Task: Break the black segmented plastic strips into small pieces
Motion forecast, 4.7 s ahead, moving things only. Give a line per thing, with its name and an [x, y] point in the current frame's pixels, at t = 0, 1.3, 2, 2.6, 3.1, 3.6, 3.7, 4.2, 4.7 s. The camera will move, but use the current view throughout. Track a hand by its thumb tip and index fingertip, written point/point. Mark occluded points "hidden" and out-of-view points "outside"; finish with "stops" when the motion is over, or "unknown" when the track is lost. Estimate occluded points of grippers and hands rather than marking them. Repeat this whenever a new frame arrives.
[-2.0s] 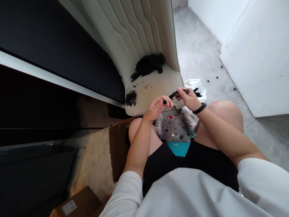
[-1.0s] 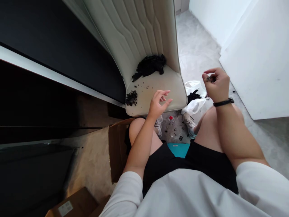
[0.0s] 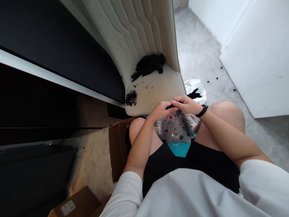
small black plastic strip: [171, 107] [171, 103] [185, 96] [197, 85] [186, 95] [173, 99] [173, 99] [169, 104] [172, 106]
left hand: [179, 109]/[174, 113] [173, 99]/[166, 108] [171, 102]/[170, 98] [174, 102]/[169, 90] [179, 106]/[174, 91] [176, 102]/[174, 104] [175, 101]/[173, 105] [177, 106]/[175, 107] [174, 102]/[171, 109]
right hand: [170, 104]/[177, 110] [171, 98]/[176, 108] [173, 95]/[184, 99] [186, 86]/[197, 90] [182, 96]/[185, 97] [178, 90]/[181, 95] [179, 89]/[180, 94] [171, 101]/[177, 108] [172, 99]/[176, 108]

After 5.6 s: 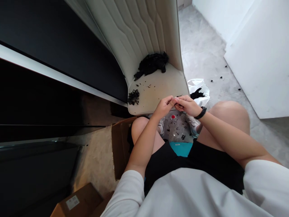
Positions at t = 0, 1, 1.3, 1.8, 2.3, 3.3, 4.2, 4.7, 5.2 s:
small black plastic strip: [177, 101] [180, 103] [196, 87] [187, 93] [176, 104] [176, 102] [174, 103] [175, 100] [179, 89]
left hand: [177, 99]/[172, 106] [177, 104]/[176, 98] [179, 105]/[172, 88] [180, 104]/[175, 91] [183, 106]/[176, 109] [175, 100]/[174, 108] [174, 98]/[170, 105] [167, 100]/[166, 103] [168, 101]/[166, 97]
right hand: [174, 98]/[181, 108] [172, 103]/[184, 108] [185, 88]/[198, 94] [186, 90]/[189, 94] [176, 92]/[181, 100] [176, 96]/[181, 105] [177, 95]/[179, 107] [186, 89]/[186, 103] [181, 89]/[175, 93]

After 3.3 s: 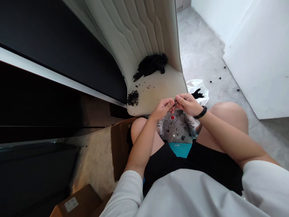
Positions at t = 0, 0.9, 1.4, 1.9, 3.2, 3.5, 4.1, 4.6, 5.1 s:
small black plastic strip: [175, 103] [173, 104] [174, 102] [178, 90] [175, 99] [170, 100] [169, 102] [174, 97] [174, 100]
left hand: [174, 101]/[173, 109] [173, 99]/[169, 106] [166, 101]/[165, 104] [167, 102]/[165, 98] [177, 102]/[174, 96] [176, 101]/[173, 107] [176, 104]/[170, 108] [173, 100]/[171, 100] [172, 99]/[169, 107]
right hand: [175, 97]/[180, 106] [176, 96]/[178, 108] [184, 91]/[185, 104] [179, 90]/[174, 94] [176, 99]/[175, 95] [172, 98]/[174, 100] [172, 101]/[177, 108] [175, 96]/[180, 105] [176, 96]/[181, 105]

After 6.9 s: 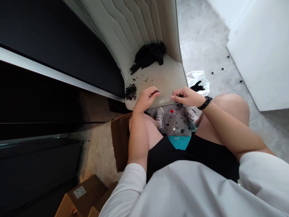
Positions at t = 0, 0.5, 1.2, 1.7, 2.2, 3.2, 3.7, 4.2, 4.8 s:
small black plastic strip: [179, 96] [174, 98] [215, 72] [182, 76] hidden hidden hidden hidden hidden
wide black segmented plastic strip: hidden hidden hidden hidden hidden hidden hidden outside [143, 63]
left hand: [162, 93]/[158, 97] [173, 98]/[170, 98] [176, 99]/[173, 97] [178, 107]/[176, 105] [173, 106]/[172, 101] [169, 92]/[169, 90] [170, 91]/[170, 88] [150, 67]/[154, 65] [132, 63]/[151, 60]
right hand: [169, 98]/[180, 101] [165, 100]/[178, 103] [207, 73]/[208, 74] [180, 74]/[180, 75] [136, 77]/[136, 72] unknown

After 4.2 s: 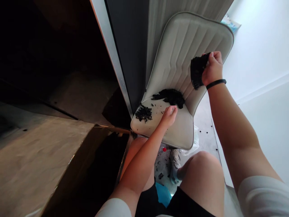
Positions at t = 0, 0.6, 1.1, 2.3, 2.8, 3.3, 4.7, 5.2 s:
wide black segmented plastic strip: [198, 69] [181, 107] [181, 119] [182, 118] [180, 117] [176, 121] [182, 127] [173, 135]
left hand: [176, 108]/[178, 108] [174, 102]/[182, 107] [185, 113]/[181, 107] [161, 104]/[166, 97] [155, 103]/[162, 94] [165, 106]/[174, 96] [177, 114]/[177, 121] [152, 105]/[160, 113]
right hand: [212, 49]/[210, 57] [197, 88]/[195, 92] [188, 123]/[184, 121] [201, 122]/[197, 120] [200, 122]/[195, 121] [184, 126]/[186, 127] [192, 121]/[184, 128] [215, 122]/[200, 129]

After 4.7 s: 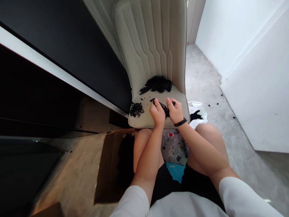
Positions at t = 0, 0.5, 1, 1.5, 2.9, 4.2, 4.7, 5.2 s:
wide black segmented plastic strip: [164, 108] [158, 118] [154, 117] [122, 113] [141, 111] [153, 110] [153, 111] [132, 112]
narrow black segmented plastic strip: hidden [174, 111] [172, 116] [208, 93] hidden hidden hidden hidden
left hand: [156, 98]/[160, 104] [130, 99]/[142, 103] [128, 97]/[139, 105] [106, 108]/[125, 112] [126, 101]/[139, 103] [109, 110]/[125, 115] [120, 103]/[132, 109] [114, 105]/[126, 101]
right hand: [166, 98]/[168, 108] [190, 91]/[184, 103] [168, 119]/[173, 116] [214, 85]/[209, 86] [167, 106]/[165, 107] [173, 103]/[175, 107] [171, 104]/[169, 106] [182, 97]/[182, 106]

